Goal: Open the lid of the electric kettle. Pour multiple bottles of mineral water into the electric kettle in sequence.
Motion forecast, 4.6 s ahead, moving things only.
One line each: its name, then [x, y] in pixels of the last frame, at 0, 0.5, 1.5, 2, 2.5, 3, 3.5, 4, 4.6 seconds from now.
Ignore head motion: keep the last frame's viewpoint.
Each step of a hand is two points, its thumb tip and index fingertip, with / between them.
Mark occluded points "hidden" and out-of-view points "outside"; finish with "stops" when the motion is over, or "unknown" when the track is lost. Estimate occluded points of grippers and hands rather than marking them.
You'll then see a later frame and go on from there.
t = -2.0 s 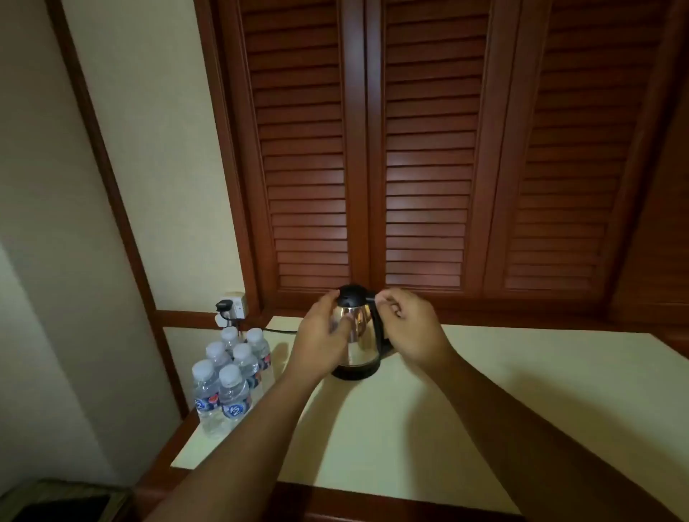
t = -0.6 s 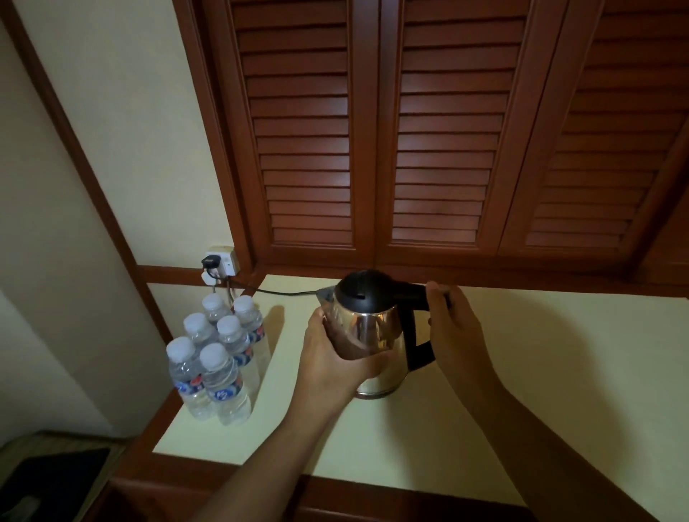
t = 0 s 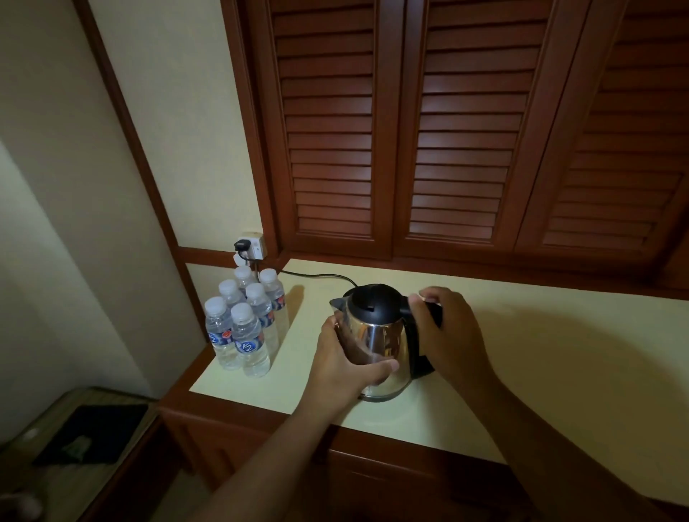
steel electric kettle with black lid and handle: [378, 343] [375, 344] [363, 340] stops
small water bottle with blue label: [250, 341] [250, 341] [250, 341] [245, 339] [245, 337] [330, 365] [345, 378] [348, 379] [326, 315]
white bottle cap: [242, 312] [242, 312] [242, 312] [241, 310] [233, 292] [322, 321] [423, 379] hidden hidden
left hand: [397, 367]/[352, 313] [397, 369]/[352, 314] [341, 365]/[305, 321] [227, 355]/[213, 329] [268, 353]/[236, 315] [331, 382]/[332, 332] [346, 382]/[352, 356] [352, 384]/[355, 358] [343, 325]/[335, 304]
right hand: [414, 298]/[419, 296] [367, 278]/[387, 278] [373, 345]/[361, 322] [234, 312]/[246, 307] [209, 301]/[241, 309] [316, 324]/[298, 319] [413, 388]/[416, 373] [410, 398]/[438, 382] [399, 406]/[449, 370]

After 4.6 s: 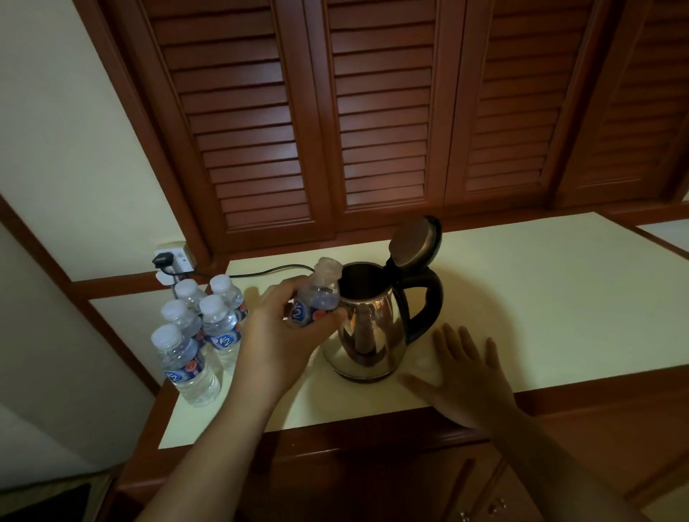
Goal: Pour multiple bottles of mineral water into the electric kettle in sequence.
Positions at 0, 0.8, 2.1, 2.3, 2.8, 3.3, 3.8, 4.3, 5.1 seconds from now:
small water bottle with blue label: [309, 307] [304, 277] [310, 255] [313, 249] [313, 256] [361, 339] [434, 356] [573, 329] outside
white bottle cap: hidden hidden hidden hidden [434, 352] [414, 314] [484, 323] [627, 280] outside
left hand: [339, 311]/[325, 290] [317, 292]/[318, 252] [308, 266]/[338, 243] [313, 257]/[341, 242] [318, 267]/[321, 236] [383, 363]/[376, 310] [448, 369]/[461, 335] [581, 328]/[598, 331] [686, 237]/[673, 218]
right hand: [407, 376]/[437, 325] [407, 376]/[437, 325] [416, 366]/[422, 336] [421, 366]/[421, 343] [430, 361]/[430, 343] [410, 337]/[400, 294] [486, 336]/[464, 300] [613, 304]/[594, 289] outside/[687, 172]

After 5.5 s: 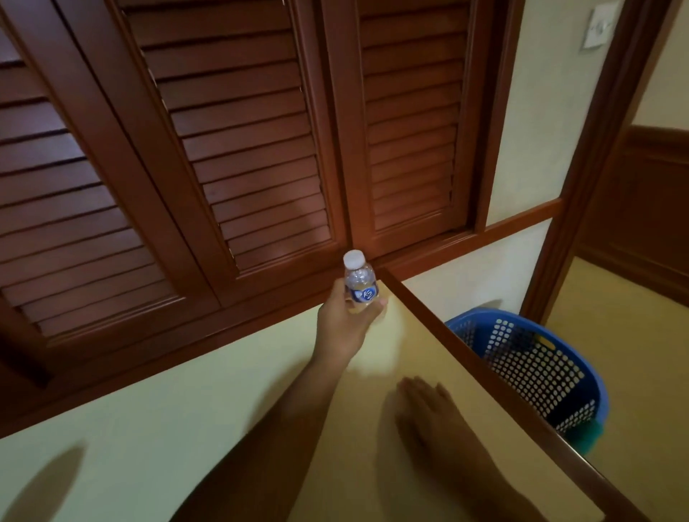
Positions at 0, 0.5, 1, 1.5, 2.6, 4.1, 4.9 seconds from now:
small water bottle with blue label: [362, 288] [375, 266] stops
white bottle cap: [354, 259] [372, 241] stops
left hand: [384, 300]/[366, 285] [392, 283]/[375, 274] [389, 302]/[355, 282] [373, 350]/[352, 325] unknown
right hand: [401, 401]/[400, 405] [391, 414]/[401, 406] [387, 416]/[394, 370] [393, 423]/[394, 378] unknown

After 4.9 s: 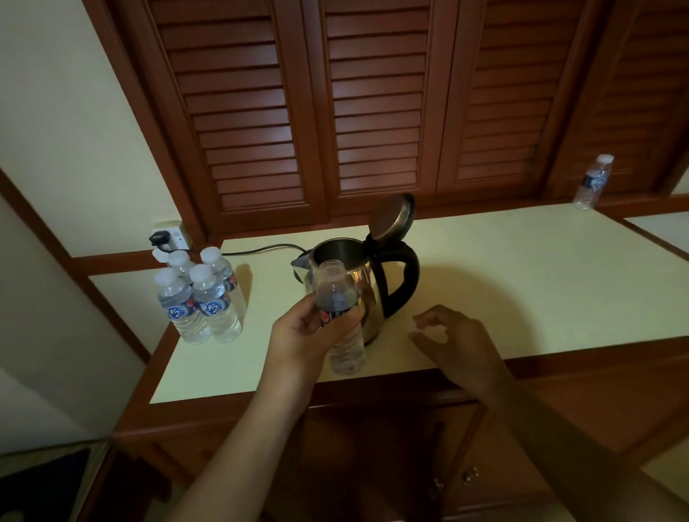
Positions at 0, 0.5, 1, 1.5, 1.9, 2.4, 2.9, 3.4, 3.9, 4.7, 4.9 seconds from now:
small water bottle with blue label: [340, 317] [334, 333] [311, 310] [290, 255] [286, 247] [285, 242] [287, 228] [300, 213] [299, 240] [352, 294] [380, 308]
white bottle cap: [420, 325] hidden hidden hidden hidden hidden hidden hidden [422, 315] [403, 272] [425, 277]
left hand: [352, 315]/[347, 292] [346, 331]/[341, 305] [331, 307]/[318, 280] [316, 270]/[303, 250] [288, 254]/[289, 227] [287, 248]/[296, 220] [284, 246]/[306, 215] [294, 230]/[322, 211] [307, 256]/[303, 213] [368, 323]/[365, 271] [397, 329]/[406, 291]
right hand: [411, 337]/[418, 330] [395, 336]/[414, 311] [389, 354]/[415, 305] [389, 352]/[414, 304] [389, 351]/[414, 304] [390, 350]/[414, 304] [395, 344]/[413, 303] [402, 340]/[400, 323] [415, 327]/[414, 313] [405, 287]/[385, 244] [433, 298]/[412, 254]

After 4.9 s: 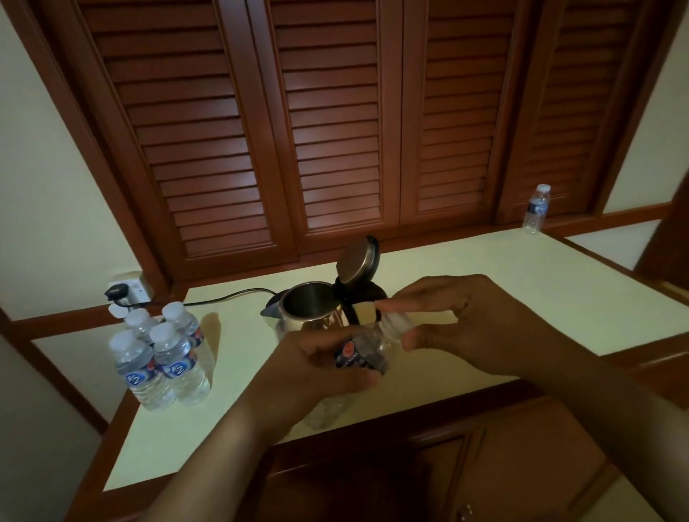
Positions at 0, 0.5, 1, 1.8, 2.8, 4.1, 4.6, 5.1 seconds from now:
small water bottle with blue label: [353, 361] [473, 318] [514, 264] [526, 227] [524, 213] stops
white bottle cap: [395, 323] [509, 293] [531, 236] [536, 203] [531, 192] stops
left hand: [373, 378]/[378, 337] [499, 332]/[482, 298] [530, 272]/[513, 255] [540, 229]/[522, 219] [534, 223]/[517, 219] [515, 255]/[507, 243] [426, 303]/[423, 278] [198, 379]/[189, 348]
right hand: [404, 344]/[380, 302] [497, 264]/[525, 317] [549, 242]/[547, 267] [546, 271]/[557, 260] [545, 269]/[556, 258] [538, 274]/[532, 264] [454, 298]/[432, 282] [242, 356]/[223, 342]

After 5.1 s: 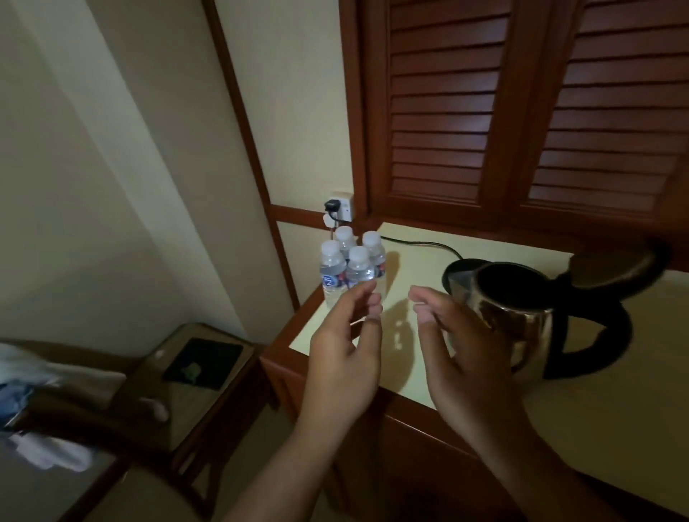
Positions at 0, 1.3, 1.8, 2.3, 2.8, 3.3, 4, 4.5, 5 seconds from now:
small water bottle with blue label: [361, 276] [402, 351] [473, 372] [465, 378] [447, 338] [453, 270] [455, 258] [463, 246] [478, 239]
white bottle cap: [358, 254] [410, 286] [527, 311] [579, 415] hidden hidden hidden hidden hidden
left hand: [376, 310]/[379, 280] [425, 374]/[425, 339] [499, 390]/[510, 362] [505, 403]/[499, 353] [486, 364]/[484, 321] [472, 303]/[467, 273] [451, 281]/[470, 247] [453, 271]/[475, 232] [451, 243]/[501, 224]
right hand: [423, 312]/[410, 289] [362, 278]/[435, 297] [531, 325]/[504, 296] [573, 420]/[583, 411] [539, 418]/[596, 376] stops

